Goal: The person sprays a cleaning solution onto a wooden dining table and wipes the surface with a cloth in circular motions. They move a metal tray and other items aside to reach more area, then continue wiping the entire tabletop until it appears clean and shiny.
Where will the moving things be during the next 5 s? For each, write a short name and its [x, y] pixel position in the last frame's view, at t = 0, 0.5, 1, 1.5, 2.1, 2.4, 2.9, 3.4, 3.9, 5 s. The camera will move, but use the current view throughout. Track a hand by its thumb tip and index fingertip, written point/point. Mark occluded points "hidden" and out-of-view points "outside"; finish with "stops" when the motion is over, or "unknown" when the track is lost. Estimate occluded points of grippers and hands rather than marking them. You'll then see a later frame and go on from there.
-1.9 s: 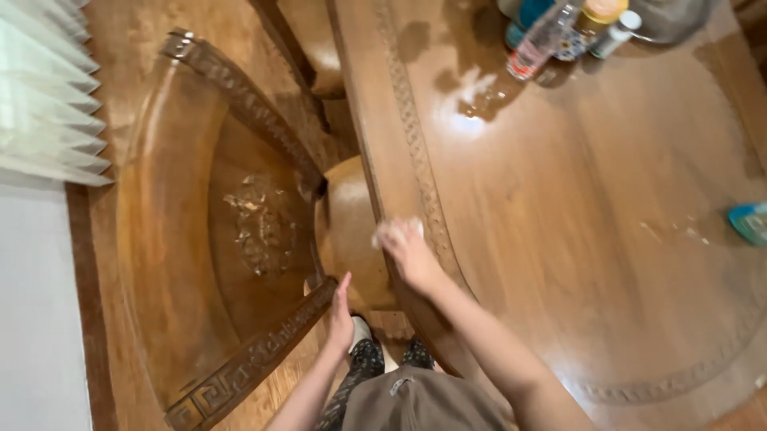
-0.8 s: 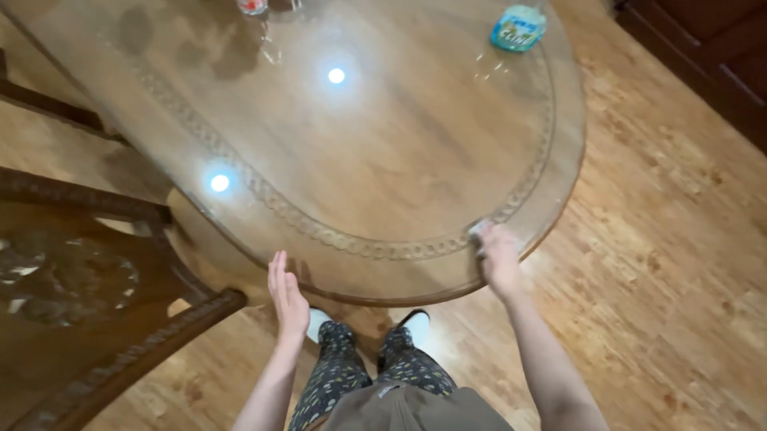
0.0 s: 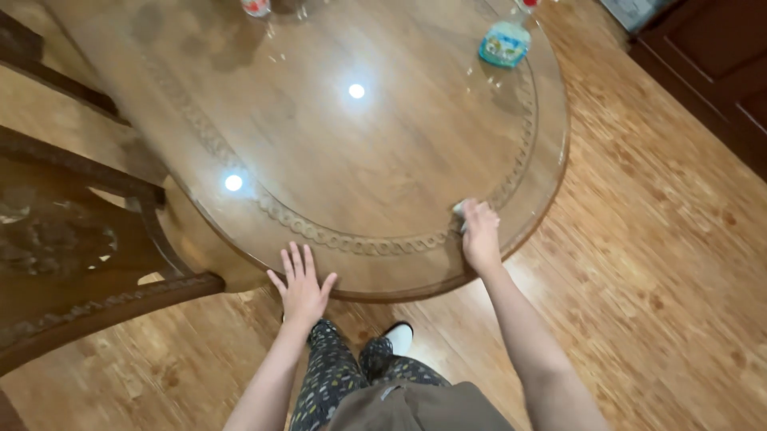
crumpled white wiping cloth: [467, 213] [311, 215] [375, 32] [291, 26] [217, 16] outside [232, 16] outside [221, 34] outside
left hand: [335, 274]/[304, 245] [260, 193]/[224, 166] [246, 126]/[226, 89] [241, 110]/[224, 73] [228, 94]/[219, 68] [200, 62]/[177, 34] [204, 61]/[182, 31] [210, 59]/[186, 30] [210, 51]/[183, 20] [203, 55]/[180, 31]
right hand: [467, 217]/[460, 204] [316, 244]/[291, 223] [367, 19]/[367, 24] [298, 38]/[288, 24] [223, 38]/[201, 16] outside [236, 39]/[213, 13] outside [234, 62]/[208, 32] outside

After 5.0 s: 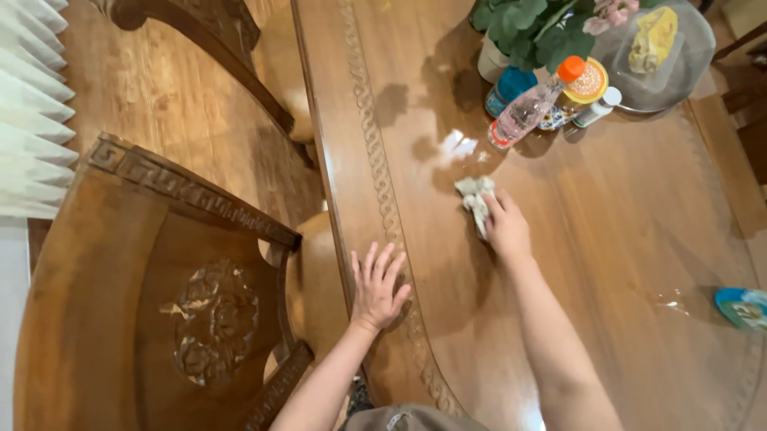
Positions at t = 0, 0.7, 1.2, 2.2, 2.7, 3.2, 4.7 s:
crumpled white wiping cloth: [477, 200] [475, 170] [442, 200] [353, 162] [503, 207] [385, 293] [360, 391]
left hand: [411, 285]/[400, 253] [408, 282]/[400, 251] [361, 251]/[331, 230] [312, 259]/[314, 242] [319, 258]/[323, 243] [320, 260]/[328, 245] [301, 358]/[307, 333]
right hand: [488, 219]/[484, 197] [462, 189]/[466, 167] [448, 206]/[444, 217] [362, 179]/[352, 158] [506, 204]/[494, 195] [396, 313]/[386, 297] [378, 414]/[363, 404]

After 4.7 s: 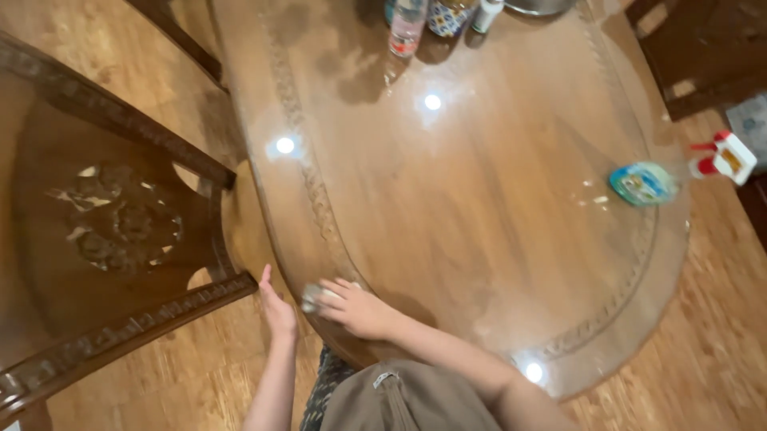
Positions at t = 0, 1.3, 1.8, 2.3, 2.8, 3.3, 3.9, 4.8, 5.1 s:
crumpled white wiping cloth: [318, 298] [467, 283] [513, 389] [671, 369] [711, 365] [737, 279] [714, 181] outside outside
spray bottle of blue cleaner: [657, 181] [657, 181] [657, 181] [657, 181] [657, 181] [657, 181] [660, 194] [703, 70] outside
left hand: [262, 282]/[269, 264] [364, 370]/[365, 344] [467, 390]/[459, 363] [593, 383]/[575, 350] [668, 325]/[642, 295] [710, 257]/[682, 238] [750, 180]/[735, 175] outside outside
right hand: [338, 316]/[321, 308] [493, 323]/[484, 310] outside [714, 395]/[719, 381] [756, 381]/[750, 364] outside outside outside outside

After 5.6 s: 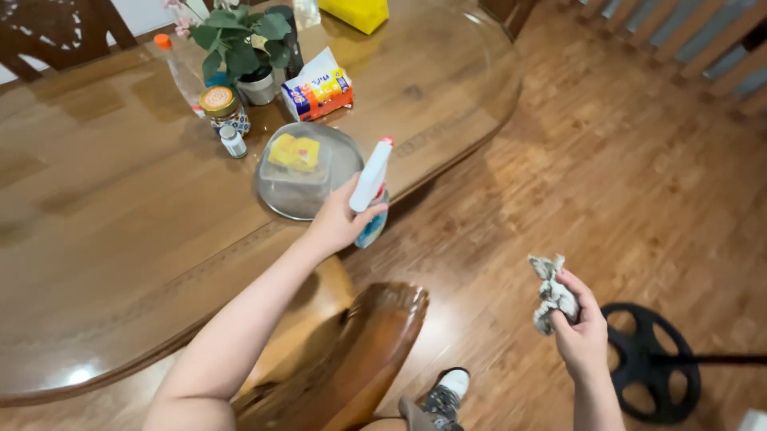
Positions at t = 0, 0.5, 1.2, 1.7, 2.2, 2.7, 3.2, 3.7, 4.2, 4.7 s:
crumpled white wiping cloth: [554, 296] [469, 176] [400, 118] stops
spray bottle of blue cleaner: [373, 206] [381, 169] [372, 129] [363, 127] [388, 136] stops
round metal tray with a plastic food container: [308, 170] [308, 170] [308, 170] [308, 170] [290, 197] [209, 243] [104, 263] [113, 257] stops
small white pill bottle: [232, 141] [232, 141] [232, 141] [232, 141] [232, 141] [232, 141] [232, 141] [232, 141] [176, 166] [92, 171]
patterned jar with a gold lid: [224, 111] [224, 111] [224, 111] [224, 111] [224, 111] [224, 111] [224, 111] [224, 111] [167, 135] [90, 147]
left hand: [382, 205]/[377, 179] [401, 136]/[390, 120] [377, 93]/[360, 84] [358, 93]/[340, 75] [287, 190]/[236, 202] [192, 242]/[141, 263] [138, 245]/[62, 250] [197, 165]/[160, 155] [176, 158]/[156, 154] [97, 169]/[74, 162]
right hand: [553, 305]/[559, 272] [480, 165]/[468, 140] [404, 101]/[393, 84] [388, 90]/[384, 65] [316, 172]/[296, 142] [233, 214]/[204, 183] [130, 234]/[117, 204] [213, 136]/[226, 109] [169, 133]/[174, 122] [95, 144]/[107, 132]

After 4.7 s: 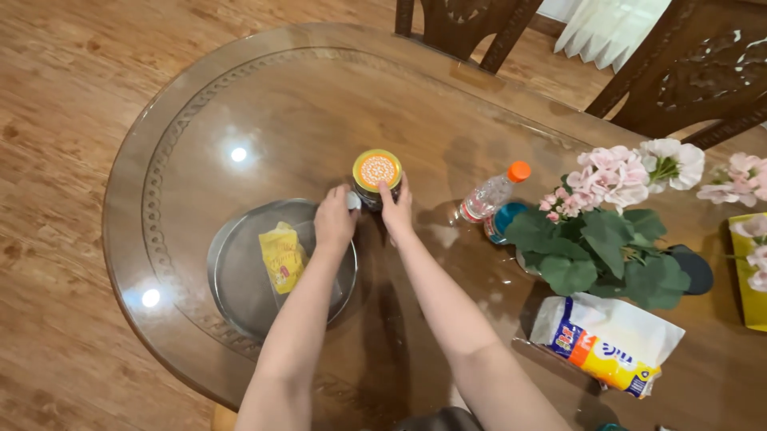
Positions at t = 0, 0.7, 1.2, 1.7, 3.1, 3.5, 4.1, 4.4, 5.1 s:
clear plastic bottle with an orange cap: [491, 194] [491, 194] [478, 180] [414, 123] [434, 140] stops
small jar with a blue lid: [506, 223] [506, 223] [508, 212] [435, 166] [441, 174] stops
potted plant with pink flowers: [596, 248] [596, 248] [596, 248] [596, 248] [580, 246] [461, 221] [399, 201] [423, 242] [423, 242]
colourful tissue pack: [605, 344] [605, 344] [605, 344] [605, 344] [605, 344] [605, 344] [605, 344] [605, 344] [528, 342]
left hand: [356, 209]/[349, 188] [511, 213]/[495, 168] [481, 193]/[468, 160] [414, 131]/[404, 97] [405, 352]/[383, 321] [364, 346]/[347, 318] [373, 344]/[355, 317] [500, 339]/[495, 312] [477, 355]/[474, 352]
right hand: [382, 182]/[404, 170] [492, 253]/[529, 250] [485, 223]/[514, 218] [429, 191]/[449, 169] [506, 254]/[559, 249] [413, 242]/[459, 225] [381, 256]/[423, 225] [591, 337]/[649, 343] [556, 364]/[560, 353]

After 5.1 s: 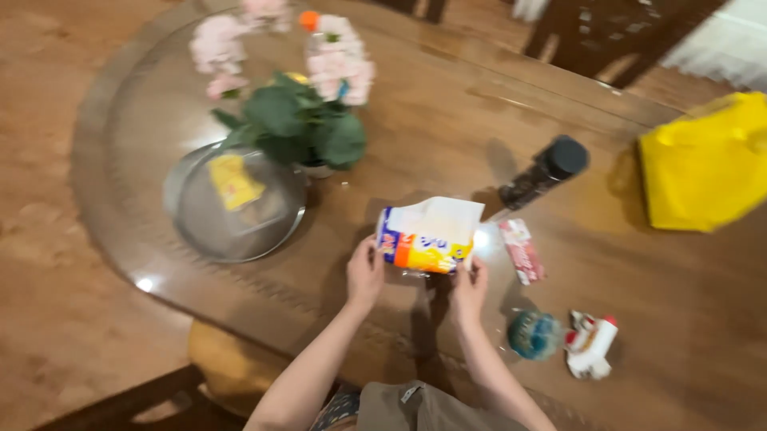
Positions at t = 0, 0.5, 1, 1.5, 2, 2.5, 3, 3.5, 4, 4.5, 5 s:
colourful tissue pack: [428, 237] [215, 291] [225, 266] [239, 326] stops
red and white paper voucher: [521, 250] [521, 250] [521, 250] [517, 241] [319, 250] [233, 294] [250, 313] stops
tall black tumbler: [545, 174] [545, 174] [545, 174] [545, 174] [545, 174] [545, 174] [545, 174] [547, 221] [328, 270] [307, 290] [317, 297]
left hand: [380, 246]/[378, 245] [156, 322]/[155, 322] [229, 268]/[209, 259] [399, 279]/[398, 258] [309, 272]/[286, 250] [214, 303]/[202, 291] [264, 287]/[244, 268] [276, 300]/[251, 280] [286, 324]/[261, 307] [292, 338]/[268, 318] [350, 340]/[331, 322]
right hand: [462, 263]/[468, 255] [266, 337]/[272, 298] [486, 251]/[501, 242] [512, 257]/[539, 255] [341, 263]/[340, 249] [315, 273]/[316, 255] [545, 224]/[610, 236] [520, 224]/[566, 214] [326, 292]/[338, 258] [308, 311]/[320, 262] [414, 349]/[422, 320]

